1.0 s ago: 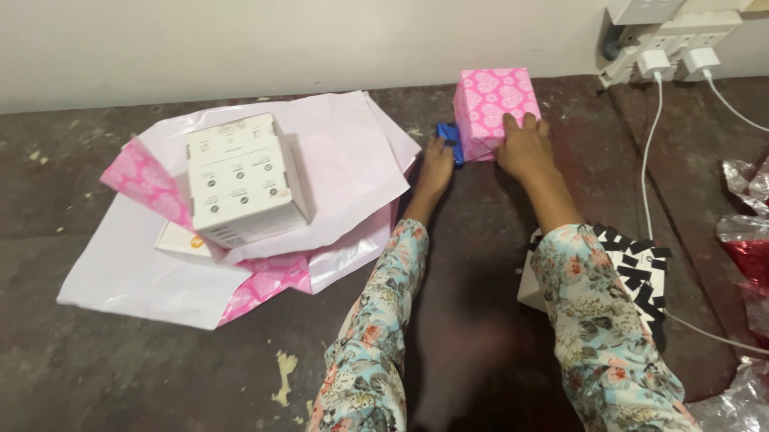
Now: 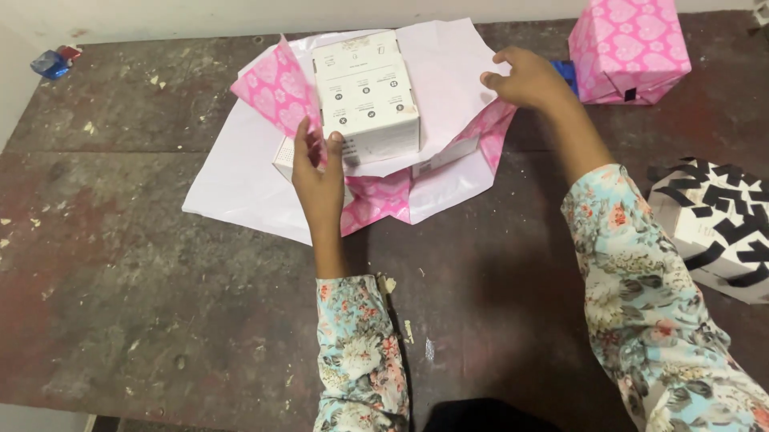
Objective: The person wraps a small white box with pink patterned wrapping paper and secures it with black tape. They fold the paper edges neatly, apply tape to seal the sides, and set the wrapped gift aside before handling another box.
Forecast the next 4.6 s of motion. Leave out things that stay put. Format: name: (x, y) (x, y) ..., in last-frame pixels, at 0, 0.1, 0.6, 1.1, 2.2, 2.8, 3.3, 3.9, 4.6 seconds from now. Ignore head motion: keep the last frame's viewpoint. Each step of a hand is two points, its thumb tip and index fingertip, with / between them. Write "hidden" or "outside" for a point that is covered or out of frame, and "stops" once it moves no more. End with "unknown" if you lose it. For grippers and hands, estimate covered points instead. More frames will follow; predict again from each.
white box with printed round icons: (365, 96) (368, 95) (367, 93) (366, 93) (387, 103) (502, 198) (534, 218) (527, 213) (521, 189)
pink heart-patterned wrapping paper sheet: (442, 94) (444, 91) (435, 99) (430, 103) (450, 138) (412, 194) (445, 185) (482, 181) (490, 215)
left hand: (337, 136)/(306, 119) (332, 133)/(308, 119) (321, 131)/(304, 127) (310, 129)/(306, 126) (352, 146)/(358, 134) (529, 236)/(547, 226) (537, 242)/(538, 230) (523, 239)/(520, 230) (512, 225)/(490, 202)
right hand: (487, 78)/(501, 57) (488, 77)/(504, 58) (472, 94)/(487, 79) (468, 95)/(474, 95) (446, 55)/(443, 51) (486, 120)/(478, 114) (588, 217)/(584, 187) outside (575, 211)/(584, 188)

